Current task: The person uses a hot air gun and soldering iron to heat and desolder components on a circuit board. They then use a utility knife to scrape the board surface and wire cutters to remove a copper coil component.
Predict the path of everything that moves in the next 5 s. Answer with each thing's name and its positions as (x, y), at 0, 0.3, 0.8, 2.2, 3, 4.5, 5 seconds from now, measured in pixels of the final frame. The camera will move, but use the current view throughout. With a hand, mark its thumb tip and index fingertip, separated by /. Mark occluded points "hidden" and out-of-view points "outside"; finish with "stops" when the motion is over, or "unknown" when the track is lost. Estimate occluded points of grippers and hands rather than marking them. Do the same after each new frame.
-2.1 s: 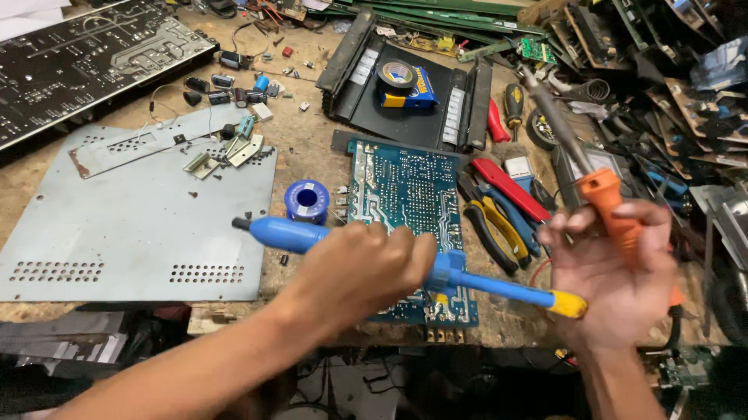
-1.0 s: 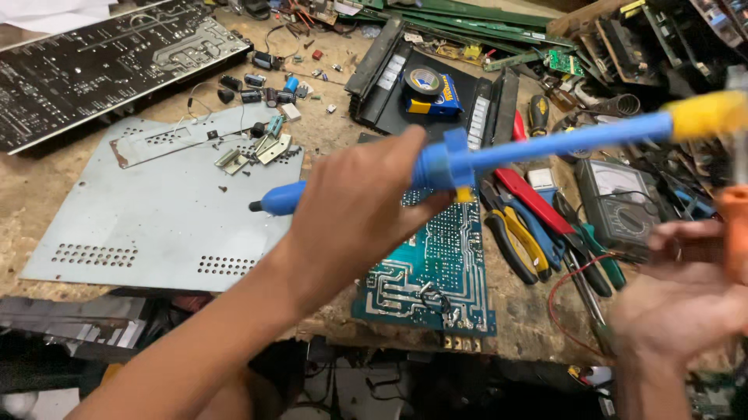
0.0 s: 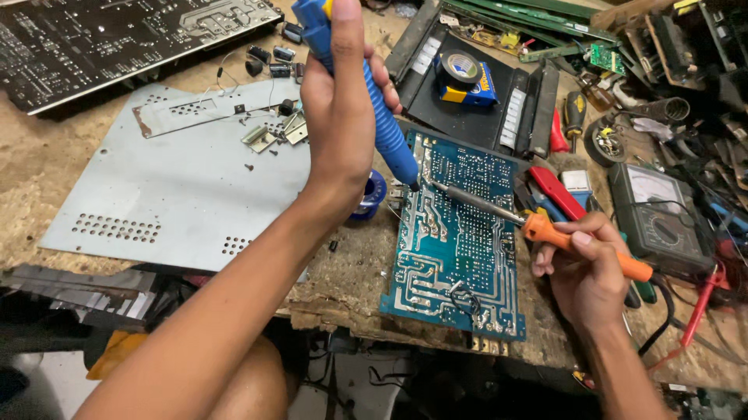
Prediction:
blue desoldering pump with yellow cap: (345, 70) (347, 79) (358, 86) (381, 70) (388, 73) (618, 100) (538, 101)
orange-handled soldering iron: (538, 228) (535, 230) (528, 239) (505, 260) (505, 261) outside outside
left hand: (341, 14)/(374, 58) (347, 24)/(368, 53) (364, 38)/(381, 67) (406, 45)/(412, 69) (415, 60)/(409, 54) (629, 140)/(586, 122) (557, 134)/(516, 109)
right hand: (574, 242)/(565, 237) (571, 245)/(562, 241) (564, 260)/(553, 253) (523, 290)/(521, 285) (521, 292)/(520, 285) outside outside

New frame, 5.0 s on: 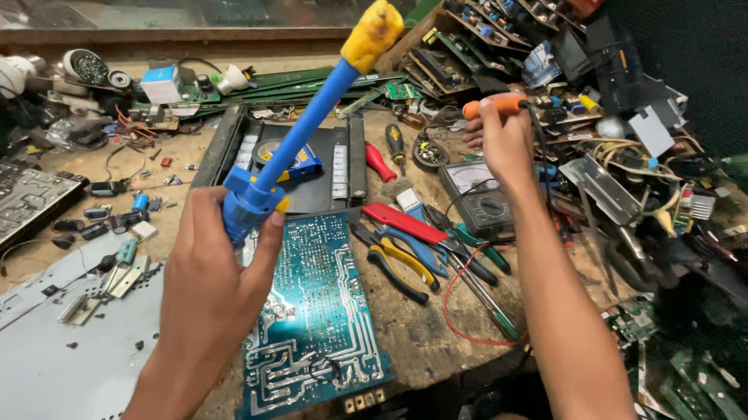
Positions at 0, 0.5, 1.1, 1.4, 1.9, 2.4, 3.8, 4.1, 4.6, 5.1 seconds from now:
blue desoldering pump with yellow cap: (255, 196) (179, 218) (139, 271) (136, 276) (142, 281) (161, 288) (105, 353) stops
orange-handled soldering iron: (477, 110) (467, 117) (464, 122) stops
blue-green circuit board: (310, 306) (310, 306) (310, 306) (310, 306) (310, 306) (310, 306) (317, 308) (312, 304) (313, 262) (313, 290)
left hand: (274, 217)/(239, 210) (212, 232)/(180, 234) (176, 283)/(133, 279) (159, 291)/(121, 283) (174, 278)/(123, 259) (181, 273)/(128, 258) (240, 279)/(239, 297) (237, 267)/(216, 303) (226, 250)/(229, 261) (228, 259)/(227, 281)
right hand: (487, 104)/(487, 104) (478, 111)/(462, 119) (405, 241)/(407, 225) (356, 278)/(353, 259) (298, 352)/(283, 342) (285, 376)/(299, 366) (363, 287)/(359, 294) (359, 287)/(366, 296) (378, 253)/(381, 254) (368, 272)/(373, 279)

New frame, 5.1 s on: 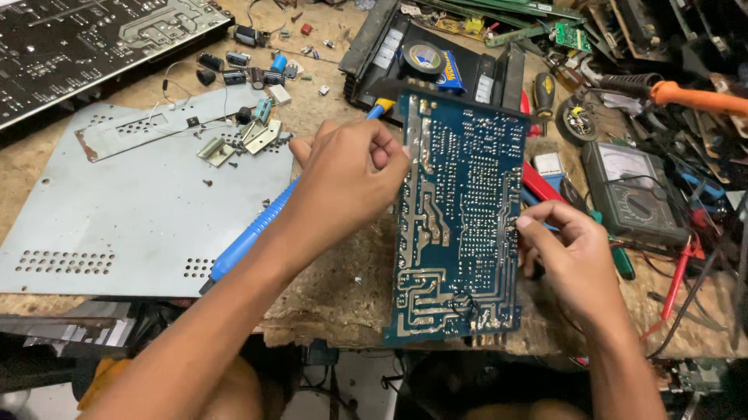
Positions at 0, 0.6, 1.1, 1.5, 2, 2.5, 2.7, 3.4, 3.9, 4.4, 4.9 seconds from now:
blue-green circuit board: (459, 217) (441, 251) stops
red utility knife: (543, 188) (543, 188) (547, 185) (589, 154) (489, 168) (461, 182) (462, 184) stops
left hand: (404, 151)/(393, 173) (384, 178)/(352, 210) (383, 175)/(370, 166) (383, 171)/(375, 164) (377, 183)/(367, 158) (373, 184)/(367, 154) stops
right hand: (519, 220)/(521, 230) (541, 218)/(535, 209) (554, 211)/(576, 179) (536, 172)/(559, 135) (466, 187)/(476, 178) (456, 191)/(468, 179) (456, 190)/(470, 179) (456, 191)/(469, 180) (458, 191)/(473, 178) (458, 193)/(471, 180) (456, 193)/(468, 183)

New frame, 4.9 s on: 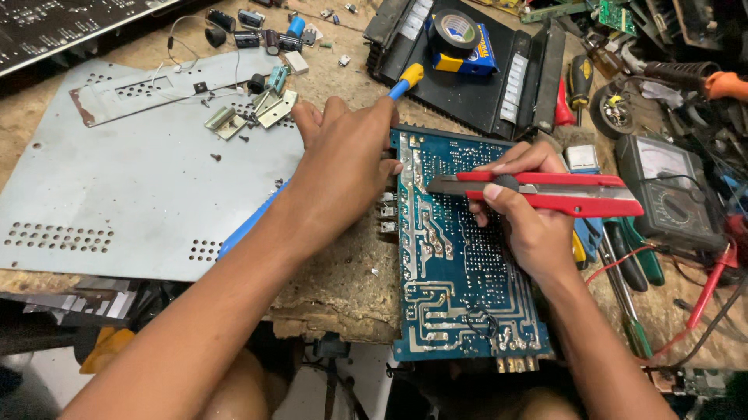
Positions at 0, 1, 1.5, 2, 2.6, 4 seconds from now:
red utility knife: (539, 192) (537, 196) (541, 197) (544, 197) (540, 198) (542, 209)

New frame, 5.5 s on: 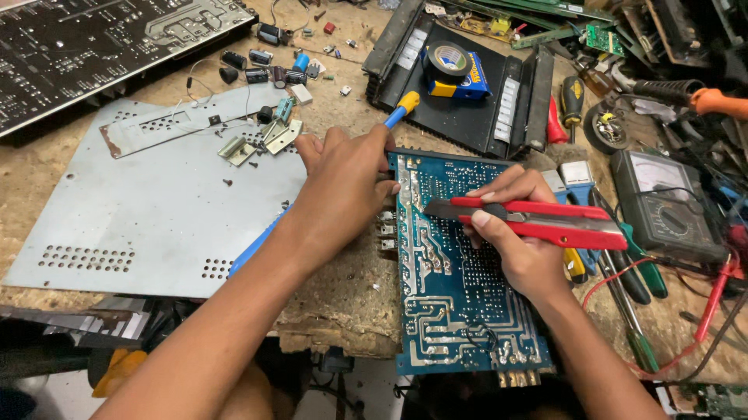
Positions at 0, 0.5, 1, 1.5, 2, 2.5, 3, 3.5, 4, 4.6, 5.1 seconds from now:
red utility knife: (528, 222) (529, 217) (524, 246) (522, 212) (515, 223) (515, 234) (505, 251) (502, 255) (509, 263) (509, 263) (567, 251)
right hand: (479, 210)/(492, 200) (477, 206)/(494, 198) (468, 227)/(491, 220) (478, 199)/(499, 198) (475, 209)/(497, 205) (476, 214)/(495, 210) (464, 223)/(487, 219) (457, 235)/(477, 228) (468, 229)/(491, 232) (464, 238)/(486, 238) (512, 220)/(536, 213)

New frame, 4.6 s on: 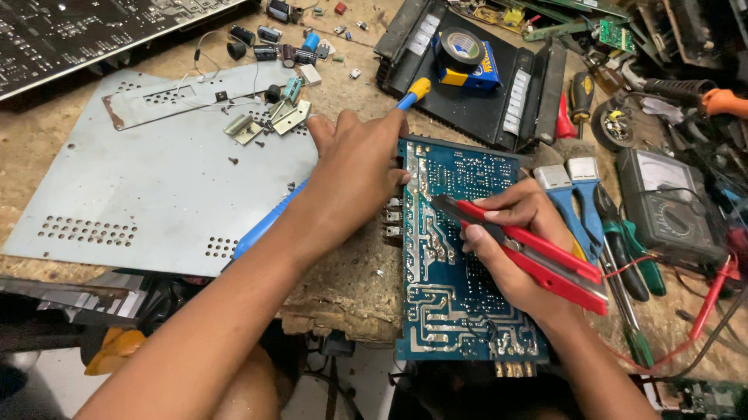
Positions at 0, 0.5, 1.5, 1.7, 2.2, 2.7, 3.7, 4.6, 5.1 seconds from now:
blue-green circuit board: (469, 249) (467, 249) (464, 244) (482, 248) (575, 215) outside (536, 246) (422, 197) (417, 197)
red utility knife: (524, 251) (577, 241) (607, 231) stops
left hand: (403, 182)/(400, 141) (398, 183)/(399, 147) (412, 170)/(403, 143) (416, 149)/(397, 144) (463, 154)/(442, 161) (625, 193)/(574, 70) (490, 121)/(420, 176) (359, 47)/(311, 125) (353, 47)/(320, 123)
right hand: (475, 227)/(496, 228) (525, 210)/(548, 205) (424, 360)/(432, 295) (443, 356)/(454, 341) (720, 265)/(726, 290) outside (678, 216)/(687, 202) (555, 260)/(582, 234) (552, 254)/(571, 239)

